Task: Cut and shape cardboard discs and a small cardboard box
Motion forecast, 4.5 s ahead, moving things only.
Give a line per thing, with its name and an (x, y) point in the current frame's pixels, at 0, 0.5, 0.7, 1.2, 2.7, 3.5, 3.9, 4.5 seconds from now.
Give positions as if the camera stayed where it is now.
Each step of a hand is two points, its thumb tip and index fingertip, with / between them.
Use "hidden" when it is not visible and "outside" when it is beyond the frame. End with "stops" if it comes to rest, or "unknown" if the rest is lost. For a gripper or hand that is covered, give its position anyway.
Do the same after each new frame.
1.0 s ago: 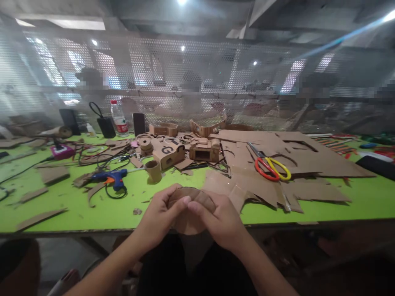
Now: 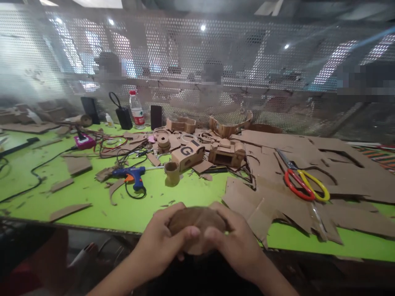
round cardboard disc: (197, 229) (204, 196) (223, 166) (209, 156) (178, 209) (190, 290) outside outside
scissors with red and yellow handles: (299, 177) (299, 177) (299, 177) (299, 177) (291, 175) outside outside outside
small cardboard box printed with a G: (188, 155) (188, 155) (189, 152) (199, 132) (185, 158) stops
left hand: (206, 231)/(190, 223) (193, 191)/(190, 183) (189, 158)/(186, 147) (196, 134)/(189, 132) (189, 205)/(179, 190) (205, 295)/(184, 241) outside/(182, 247) outside/(190, 275)
right hand: (200, 225)/(203, 232) (206, 192)/(205, 197) (219, 165)/(222, 162) (209, 148)/(215, 153) (288, 170)/(292, 169) outside outside outside

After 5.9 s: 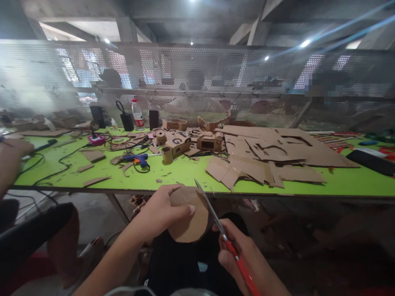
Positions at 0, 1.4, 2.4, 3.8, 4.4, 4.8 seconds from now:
round cardboard disc: (188, 214) (182, 221) (181, 195) (175, 198) (174, 200) (176, 202)
scissors with red and yellow handles: (225, 238) (228, 243) (217, 204) (216, 236) (221, 239) (226, 241)
left hand: (196, 208)/(195, 201) (190, 216)/(189, 213) (193, 198)/(196, 208) (190, 200)/(193, 217) (188, 204)/(187, 222) (189, 207)/(184, 229)
right hand: (213, 249)/(213, 240) (216, 247)/(212, 238) (199, 213)/(206, 198) (201, 240)/(198, 228) (204, 245)/(202, 237) (209, 243)/(210, 242)

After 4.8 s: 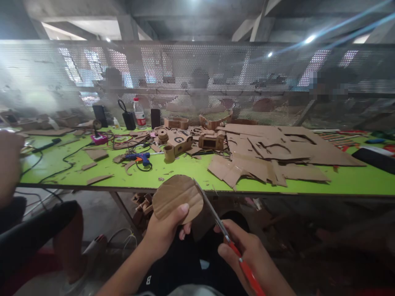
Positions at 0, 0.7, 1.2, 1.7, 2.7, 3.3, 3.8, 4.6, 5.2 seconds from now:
round cardboard disc: (178, 200) (180, 203) (180, 205) (179, 208) (183, 209) (190, 218) (188, 212) (180, 209) (181, 211)
scissors with red and yellow handles: (228, 238) (226, 238) (228, 241) (231, 247) (225, 239) (233, 225) (227, 210) (216, 243) (220, 246)
left hand: (191, 205)/(186, 227) (192, 210)/(184, 229) (191, 214)/(180, 234) (189, 217)/(181, 233) (191, 202)/(185, 198) (199, 217)/(195, 211) (196, 207)/(194, 202) (189, 203)/(184, 199) (189, 205)/(181, 201)
right hand: (211, 241)/(212, 240) (213, 240)/(212, 236) (214, 245)/(215, 239) (216, 247)/(217, 244) (214, 240)/(215, 245) (220, 228)/(218, 221) (204, 210)/(210, 203) (208, 251)/(197, 234) (204, 246)/(200, 235)

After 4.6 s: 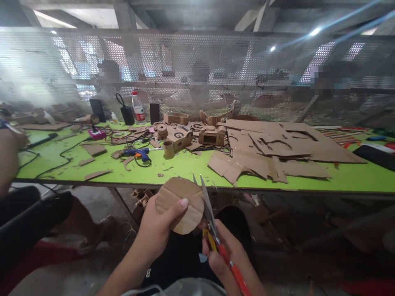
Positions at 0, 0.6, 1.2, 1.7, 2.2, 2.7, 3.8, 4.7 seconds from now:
round cardboard disc: (180, 205) (180, 207) (179, 210) (191, 214) (189, 207) (181, 201) (185, 210) (183, 217)
scissors with red and yellow handles: (216, 238) (220, 242) (227, 244) (235, 216) (225, 213) (215, 234) (220, 236) (223, 237)
left hand: (189, 199)/(184, 195) (189, 201)/(180, 196) (186, 203)/(176, 198) (204, 216)/(199, 207) (202, 202)/(196, 200) (193, 194)/(186, 192) (197, 204)/(190, 200) (197, 214)/(193, 207)
right hand: (208, 247)/(197, 230) (204, 242)/(200, 231) (210, 245)/(209, 235) (218, 222)/(216, 213) (206, 215)/(210, 204) (199, 239)/(197, 222) (205, 242)/(202, 223) (209, 243)/(207, 225)

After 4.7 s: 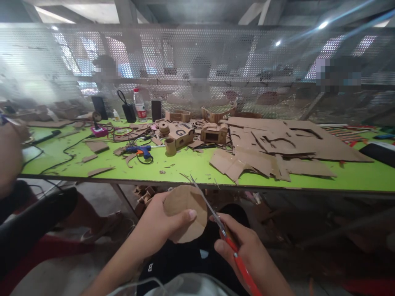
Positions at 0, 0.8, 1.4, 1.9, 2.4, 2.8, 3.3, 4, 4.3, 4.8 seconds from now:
round cardboard disc: (185, 214) (195, 207) (178, 198) (177, 199) (178, 202) (176, 207) (180, 201) (179, 210) (182, 213) (186, 199)
scissors with red and yellow handles: (225, 234) (232, 203) (212, 229) (214, 230) (223, 237) (231, 241) (223, 239) (232, 246) (229, 242) (226, 237)
left hand: (199, 210)/(194, 204) (202, 209)/(198, 190) (193, 199)/(186, 189) (192, 201)/(186, 192) (191, 206)/(188, 193) (188, 213)/(186, 191) (192, 198)/(184, 192) (188, 207)/(177, 198) (192, 211)/(183, 203) (188, 195)/(187, 191)
right hand: (210, 239)/(209, 222) (207, 199)/(215, 194) (200, 234)/(197, 211) (204, 233)/(196, 222) (209, 243)/(204, 225) (214, 245)/(211, 227) (208, 243)/(205, 224) (217, 252)/(215, 236) (214, 255)/(210, 234) (211, 241)/(209, 232)

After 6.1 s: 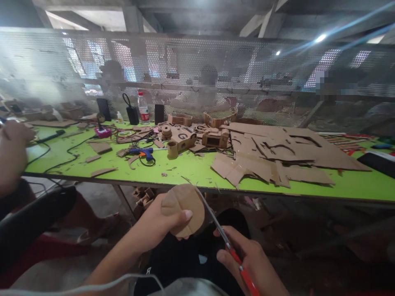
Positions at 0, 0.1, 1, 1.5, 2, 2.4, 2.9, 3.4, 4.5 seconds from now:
round cardboard disc: (183, 210) (182, 211) (189, 205) (187, 209) (185, 214) (185, 197) (185, 200) (183, 205) (182, 164)
scissors with red and yellow handles: (228, 245) (230, 245) (225, 236) (232, 245) (234, 247) (228, 238) (224, 235) (228, 240) (243, 170)
left hand: (197, 212)/(190, 208) (195, 214)/(187, 207) (201, 204)/(193, 199) (200, 209)/(191, 206) (197, 219)/(188, 214) (193, 198)/(188, 194) (199, 201)/(196, 199) (195, 207)/(189, 199) (186, 160)/(181, 159)
right hand: (213, 248)/(212, 238) (215, 251)/(212, 239) (210, 236)/(210, 231) (218, 245)/(217, 237) (221, 251)/(218, 242) (213, 235)/(214, 235) (210, 232)/(208, 232) (212, 238)/(213, 237) (235, 170)/(233, 171)

